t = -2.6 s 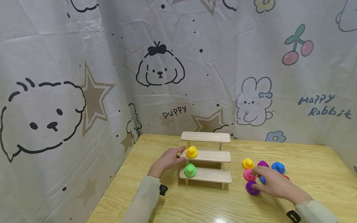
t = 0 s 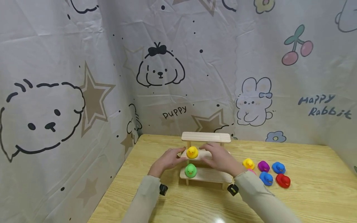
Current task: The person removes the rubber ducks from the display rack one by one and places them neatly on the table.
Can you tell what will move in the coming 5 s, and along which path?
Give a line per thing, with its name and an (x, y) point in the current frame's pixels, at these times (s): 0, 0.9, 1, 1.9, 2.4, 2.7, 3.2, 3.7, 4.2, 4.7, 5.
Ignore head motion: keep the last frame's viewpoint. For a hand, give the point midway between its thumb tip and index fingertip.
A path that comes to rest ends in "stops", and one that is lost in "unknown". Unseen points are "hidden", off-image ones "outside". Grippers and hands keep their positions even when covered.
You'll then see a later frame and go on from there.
yellow rubber duck: (192, 152) (193, 152) (192, 151) (195, 152) (202, 153) (207, 153) (216, 154) (227, 154) (237, 156) (248, 162) (255, 166)
right hand: (199, 153) (190, 150) (189, 150) (191, 151) (198, 152) (204, 152) (213, 152) (225, 153) (234, 155) (245, 160) (252, 164)

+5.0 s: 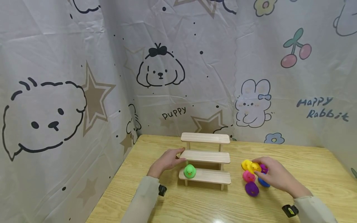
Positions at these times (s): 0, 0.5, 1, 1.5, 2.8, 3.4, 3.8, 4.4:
yellow rubber duck: (254, 168) (261, 175) (265, 180) (268, 187) hidden (267, 192) stops
right hand: (250, 165) (257, 173) (260, 178) (262, 185) unknown

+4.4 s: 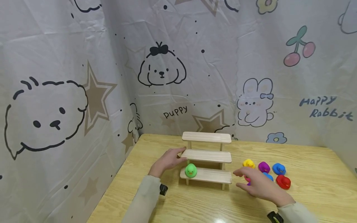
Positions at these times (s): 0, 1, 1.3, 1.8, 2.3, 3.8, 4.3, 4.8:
green rubber duck: (191, 170) (191, 170) (191, 170) (191, 170) (191, 171) (196, 173) (207, 173) (223, 171)
right hand: (233, 177) (199, 170) (195, 169) (191, 169) (190, 170) (195, 171) (205, 171) (220, 168)

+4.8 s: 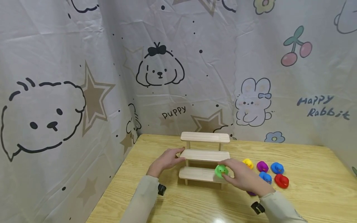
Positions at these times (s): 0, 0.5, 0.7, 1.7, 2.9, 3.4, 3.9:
green rubber duck: (221, 171) (239, 169) (244, 170) (260, 172) (283, 184) (285, 190) (285, 194)
right hand: (218, 168) (235, 166) (241, 167) (257, 170) (279, 182) (280, 188) (279, 192)

